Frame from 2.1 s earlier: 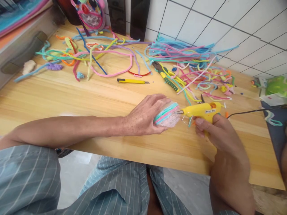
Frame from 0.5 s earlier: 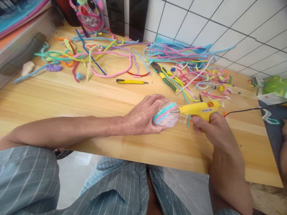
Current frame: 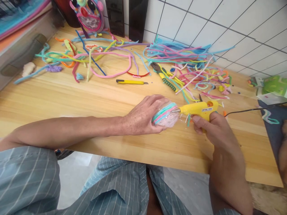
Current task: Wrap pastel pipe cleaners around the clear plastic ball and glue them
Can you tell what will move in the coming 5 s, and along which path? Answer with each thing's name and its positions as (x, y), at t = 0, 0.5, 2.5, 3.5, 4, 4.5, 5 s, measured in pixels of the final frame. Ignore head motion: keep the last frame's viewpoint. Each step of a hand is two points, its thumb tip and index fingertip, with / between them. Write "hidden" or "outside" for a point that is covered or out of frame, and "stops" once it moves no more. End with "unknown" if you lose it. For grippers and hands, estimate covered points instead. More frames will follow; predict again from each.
yellow hot glue gun: (200, 109) (203, 109) (197, 109) (276, 100) (257, 115) (256, 116) (255, 116)
left hand: (163, 127)/(171, 102) (163, 127)/(171, 102) (162, 126)/(172, 102) (159, 125)/(166, 102) (159, 125)/(165, 103) (158, 127)/(164, 102) (160, 130)/(167, 105)
right hand: (191, 115)/(199, 129) (193, 113)/(198, 127) (189, 114)/(195, 127) (252, 102)/(250, 112) (246, 117)/(247, 118) (253, 117)/(265, 118) (202, 96)/(199, 97)

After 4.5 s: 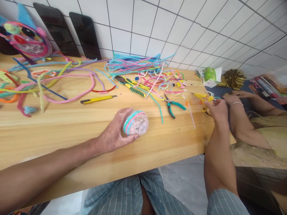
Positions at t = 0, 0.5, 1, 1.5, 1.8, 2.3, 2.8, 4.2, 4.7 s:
long pale pink pipe cleaner: (157, 81) (157, 81) (156, 81) (154, 90) (150, 100) (160, 87) (160, 89) (155, 84) (153, 90)
left hand: (136, 134)/(134, 110) (138, 137)/(136, 112) (141, 139)/(138, 113) (139, 135)/(136, 111) (138, 134)/(135, 111) (138, 135)/(135, 112) (128, 124)/(136, 113) (132, 123)/(135, 113) (135, 126)/(137, 112)
right hand: (204, 100)/(210, 98) (165, 96)/(163, 96) (149, 89)/(154, 91) (142, 109)/(149, 110) (136, 114)/(142, 112) (136, 113)/(142, 113) (135, 115)/(142, 114) (130, 121)/(138, 118) (133, 119)/(139, 116)

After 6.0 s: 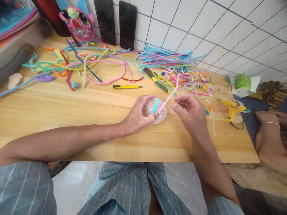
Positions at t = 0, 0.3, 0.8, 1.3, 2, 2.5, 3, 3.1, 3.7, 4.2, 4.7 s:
clear plastic ball with pastel stripes: (155, 110) (154, 110) (156, 111) (160, 123) (160, 124) (155, 111) stops
long pale pink pipe cleaner: (173, 93) (173, 84) (176, 84) (188, 100) (185, 103) (175, 93) (165, 93) stops
left hand: (158, 114)/(154, 97) (158, 114)/(154, 98) (159, 115)/(156, 99) (163, 120)/(162, 111) (165, 126)/(164, 113) (161, 119)/(158, 102) (160, 120)/(158, 103) stops
right hand: (170, 104)/(173, 101) (164, 107)/(164, 109) (164, 108)/(161, 102) (167, 115)/(165, 116) (168, 119)/(165, 120) (164, 114)/(164, 110) (162, 116)/(161, 110) (162, 116)/(161, 110) stops

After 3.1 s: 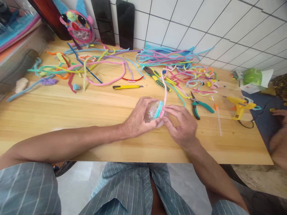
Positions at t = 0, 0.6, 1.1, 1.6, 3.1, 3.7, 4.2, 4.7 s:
clear plastic ball with pastel stripes: (156, 112) (155, 112) (155, 112) (156, 112) (157, 117) (145, 116) (142, 117) (143, 118)
long pale pink pipe cleaner: (165, 92) (165, 91) (165, 91) (166, 93) (164, 87) (150, 87) (148, 90) (149, 91)
left hand: (160, 120)/(159, 102) (158, 120)/(159, 102) (159, 121)/(159, 102) (159, 121)/(159, 102) (156, 125)/(165, 106) (146, 128)/(151, 108) stops
right hand: (163, 116)/(161, 109) (162, 118)/(160, 109) (162, 118)/(160, 108) (162, 117)/(159, 109) (165, 108)/(163, 100) (149, 114)/(149, 104) (149, 122)/(145, 117) (148, 122)/(144, 117)

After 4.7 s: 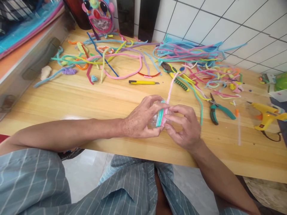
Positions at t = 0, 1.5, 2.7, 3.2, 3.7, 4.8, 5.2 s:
long pale pink pipe cleaner: (170, 89) (176, 92) (193, 80) (195, 81) (196, 81) (198, 81) (199, 79)
right hand: (165, 122)/(164, 117) (164, 121)/(168, 105) (166, 115)/(168, 105) (169, 114)/(169, 106) (168, 115)/(171, 107) (165, 116)/(172, 106) (165, 115)/(171, 107)

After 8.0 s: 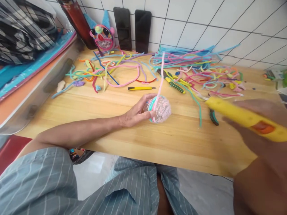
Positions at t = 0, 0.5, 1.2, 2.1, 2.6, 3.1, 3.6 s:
yellow hot glue gun: (247, 118) (184, 127) (180, 126) (180, 123) (181, 127) stops
right hand: (220, 122)/(218, 112) (191, 123)/(184, 118) (186, 122)/(180, 118) (186, 121)/(182, 117) (188, 124)/(180, 121) stops

